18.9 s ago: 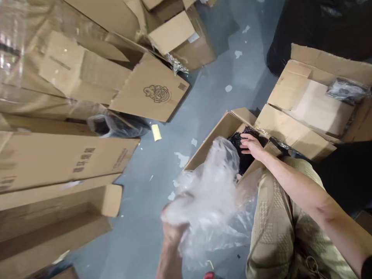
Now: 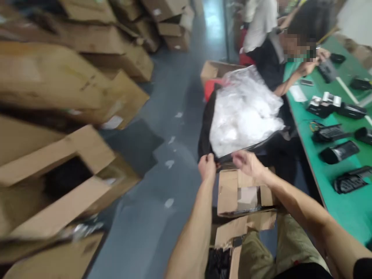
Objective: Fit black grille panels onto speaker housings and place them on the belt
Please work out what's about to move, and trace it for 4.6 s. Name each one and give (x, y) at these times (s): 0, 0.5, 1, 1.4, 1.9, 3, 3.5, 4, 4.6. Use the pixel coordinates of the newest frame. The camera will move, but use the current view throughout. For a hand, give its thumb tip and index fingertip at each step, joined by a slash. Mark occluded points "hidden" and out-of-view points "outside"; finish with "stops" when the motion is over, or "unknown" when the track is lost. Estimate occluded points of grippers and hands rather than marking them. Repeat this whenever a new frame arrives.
black grille panel: hidden (351, 174) (351, 174) (351, 174) (340, 171) outside outside outside outside
right hand: (234, 160)/(230, 158) (332, 269)/(325, 259) outside (371, 278)/outside (370, 275)/(362, 276) outside outside outside outside

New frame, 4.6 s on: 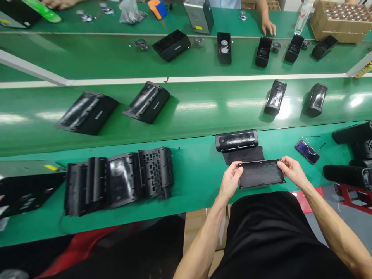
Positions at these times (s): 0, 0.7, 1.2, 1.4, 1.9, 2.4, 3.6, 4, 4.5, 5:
black grille panel: (261, 173) (262, 171) (262, 170) (264, 164) (252, 152) (240, 141) (233, 173) (242, 170) (250, 174) (249, 161)
black speaker housing: (316, 100) (316, 100) (316, 100) (316, 100) (320, 94) hidden (297, 184) (257, 176) (258, 170) (253, 157)
left hand: (244, 168)/(244, 165) (245, 165)/(245, 163) (245, 166)/(246, 160) (238, 162)/(247, 156) unknown
right hand: (277, 162)/(282, 167) (277, 162)/(282, 166) (279, 161)/(281, 163) (281, 158)/(283, 160) (308, 110)/(322, 109) unknown

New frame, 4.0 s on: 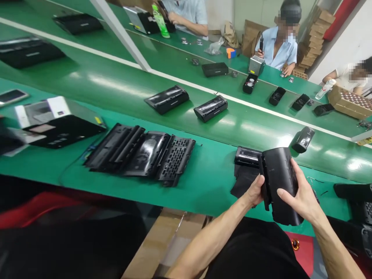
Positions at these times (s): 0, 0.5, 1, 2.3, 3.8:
black grille panel: (265, 181) (270, 186) (271, 175) (281, 182) (271, 216)
black speaker housing: (282, 186) (278, 184) (277, 173) (306, 169) (287, 197)
left hand: (262, 177)/(278, 174) (269, 179)/(283, 172) (273, 173)/(273, 161) (264, 167)/(274, 170) (261, 207)/(255, 191)
right hand: (278, 187)/(292, 158) (278, 184)/(289, 159) (280, 192)/(299, 167) unknown

